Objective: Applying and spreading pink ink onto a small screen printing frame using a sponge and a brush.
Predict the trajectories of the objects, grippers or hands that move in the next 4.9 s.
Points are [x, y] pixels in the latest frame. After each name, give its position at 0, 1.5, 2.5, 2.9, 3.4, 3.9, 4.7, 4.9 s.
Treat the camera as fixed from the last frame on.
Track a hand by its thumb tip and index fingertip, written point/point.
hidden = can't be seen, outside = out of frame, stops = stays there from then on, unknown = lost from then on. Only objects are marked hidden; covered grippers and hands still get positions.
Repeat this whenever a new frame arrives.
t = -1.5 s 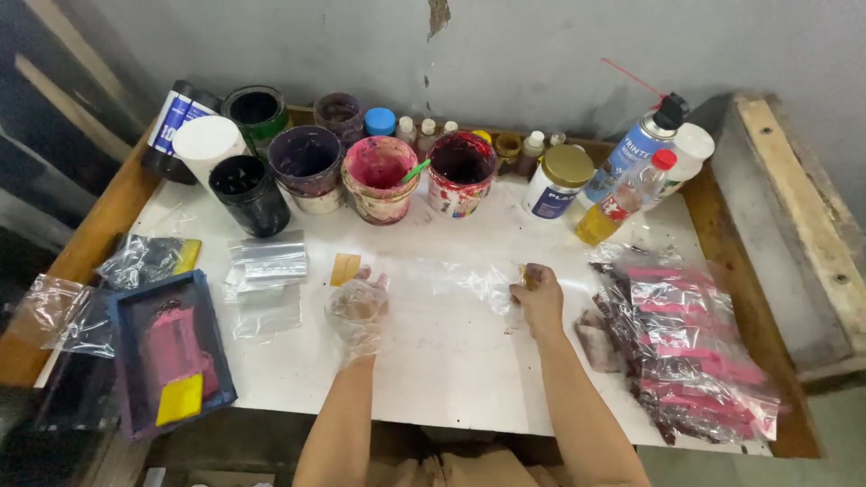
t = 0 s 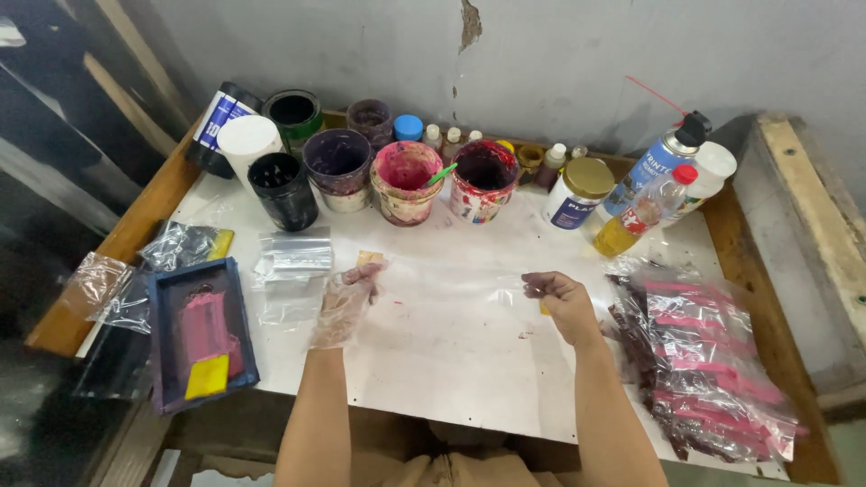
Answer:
left hand: [370, 281]/[381, 262] [390, 253]/[389, 255] [390, 260]/[391, 246] [362, 238]/[355, 242] [415, 275]/[413, 259] [416, 278]/[423, 256] [422, 283]/[421, 262] [420, 284]/[419, 264]
right hand: [545, 306]/[530, 282] [526, 278]/[526, 284] [528, 274]/[535, 285] [528, 275]/[537, 287] [528, 277]/[535, 286] [420, 286]/[437, 256] [427, 286]/[459, 265] [424, 292]/[453, 265]

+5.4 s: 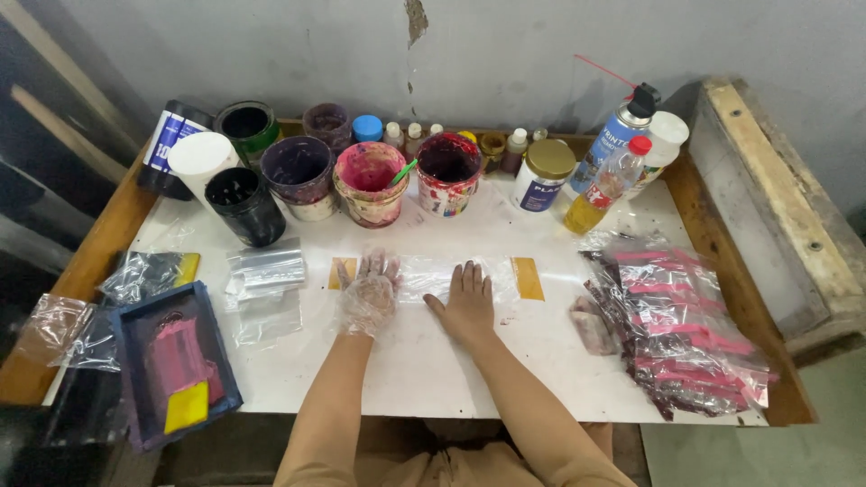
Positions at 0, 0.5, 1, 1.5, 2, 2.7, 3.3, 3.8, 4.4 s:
left hand: [375, 266]/[385, 255] [339, 267]/[365, 254] [337, 264]/[366, 254] [338, 257]/[366, 249] [430, 314]/[420, 283] [424, 305]/[408, 277] [443, 303]/[442, 273] [446, 290]/[439, 262] [409, 281]/[408, 253]
right hand: [424, 292]/[459, 268] [431, 290]/[460, 265] [418, 290]/[444, 263] [480, 273]/[510, 253] [451, 333]/[469, 299] [489, 311]/[516, 288] [450, 305]/[464, 275] [447, 298]/[461, 266] [437, 293]/[449, 264]

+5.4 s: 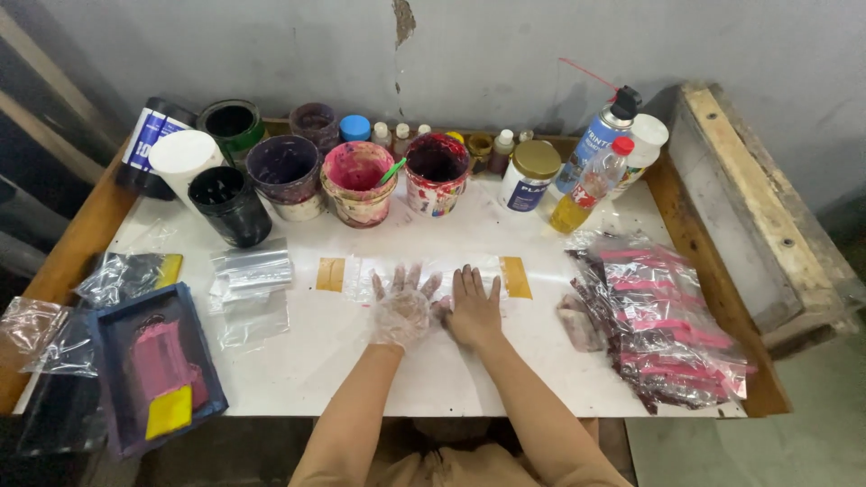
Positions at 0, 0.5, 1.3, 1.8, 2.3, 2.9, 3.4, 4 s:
left hand: [449, 304]/[441, 286] [455, 309]/[444, 280] [456, 312]/[444, 281] [454, 311]/[437, 279] [414, 288]/[386, 260] [434, 293]/[411, 261] [409, 286]/[379, 255] [415, 329]/[384, 290]
right hand: [444, 306]/[457, 274] [456, 310]/[486, 282] [452, 297]/[472, 271] [472, 286]/[505, 269] [473, 284]/[507, 268] [447, 283]/[462, 259] [413, 290]/[432, 263] [437, 312]/[457, 284]

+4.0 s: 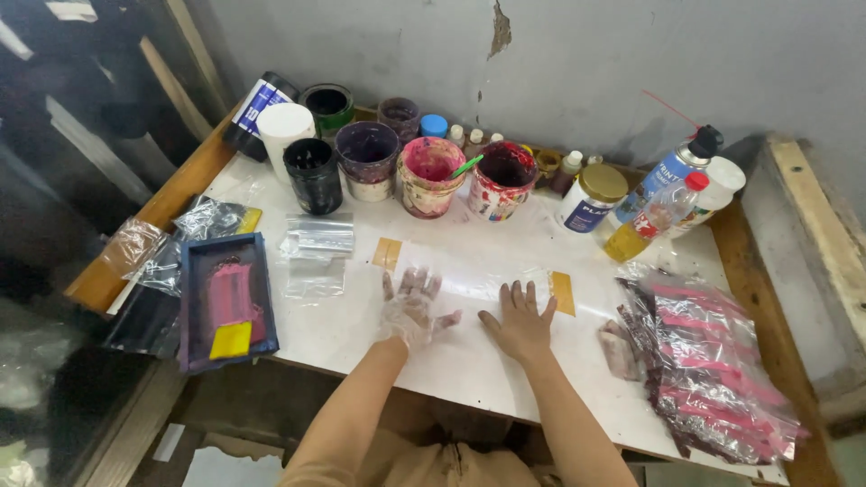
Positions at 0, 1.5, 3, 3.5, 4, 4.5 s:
small blue screen printing frame: [227, 300] [227, 300] [482, 268] [531, 279] [543, 282] [545, 283]
left hand: [463, 318]/[438, 277] [176, 353]/[169, 361] [453, 303]/[442, 299] [508, 315]/[492, 312] [515, 320]/[496, 321] [511, 325]/[499, 318]
right hand: [484, 308]/[506, 288] [282, 340]/[282, 314] [493, 335]/[503, 307] [535, 333]/[551, 325] [544, 331]/[561, 335] [551, 332]/[562, 348]

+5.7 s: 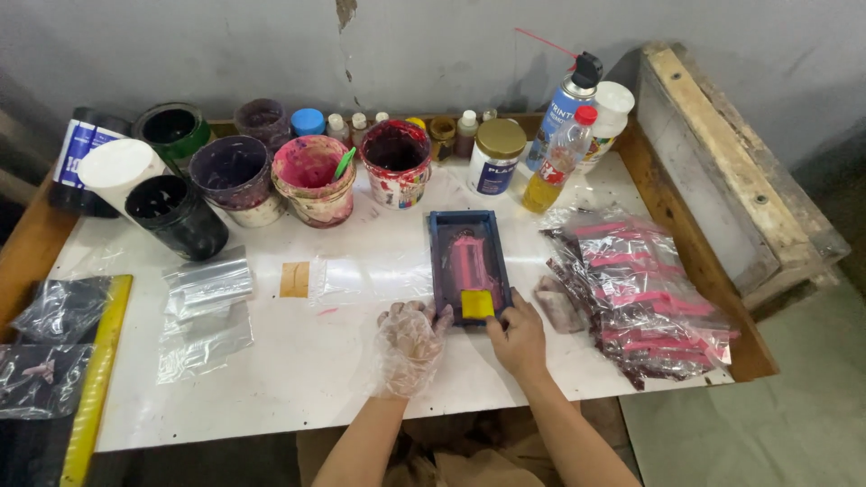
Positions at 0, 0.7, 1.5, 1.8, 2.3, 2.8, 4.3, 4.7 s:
small yellow squeegee: [476, 304] [476, 304] [466, 290] [463, 295] [468, 294] [469, 293] [465, 276] [457, 251]
left hand: [452, 317]/[436, 312] [448, 309]/[437, 306] [449, 314]/[440, 303] [442, 302]/[429, 294] [450, 290]/[439, 239] [449, 317]/[445, 247] [464, 333]/[436, 249] [466, 333]/[437, 250]
right hand: [490, 316]/[506, 332] [473, 328]/[490, 311] [478, 277]/[476, 276] [480, 284]/[471, 275] [491, 281]/[476, 276] [488, 284]/[478, 277] [483, 268]/[485, 258] [480, 246]/[474, 239]

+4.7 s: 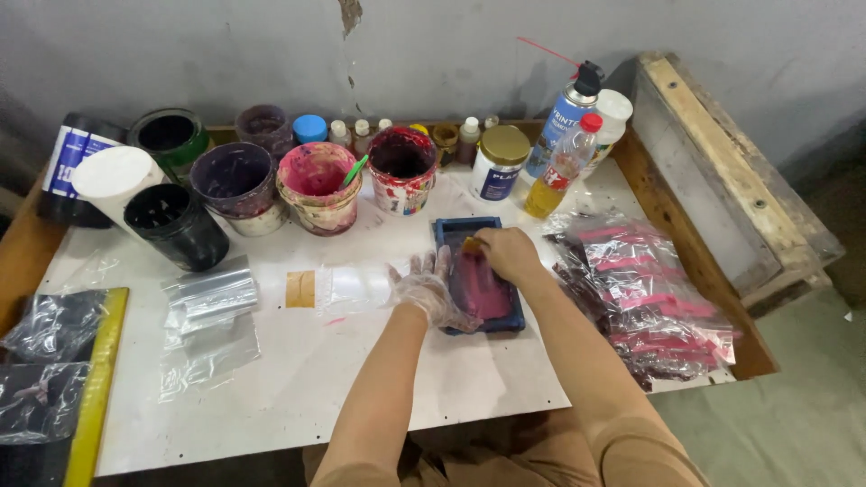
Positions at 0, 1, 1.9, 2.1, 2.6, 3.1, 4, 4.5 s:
small yellow squeegee: [472, 246] [465, 248] [466, 257] [467, 263] [474, 305] [473, 241] [467, 249] [468, 269]
right hand: [484, 243]/[477, 237] [478, 248]/[474, 250] [477, 257]/[471, 266] [476, 263]/[469, 272] [490, 312]/[482, 316] [486, 243]/[475, 239] [477, 246]/[468, 252] [480, 268]/[473, 276]

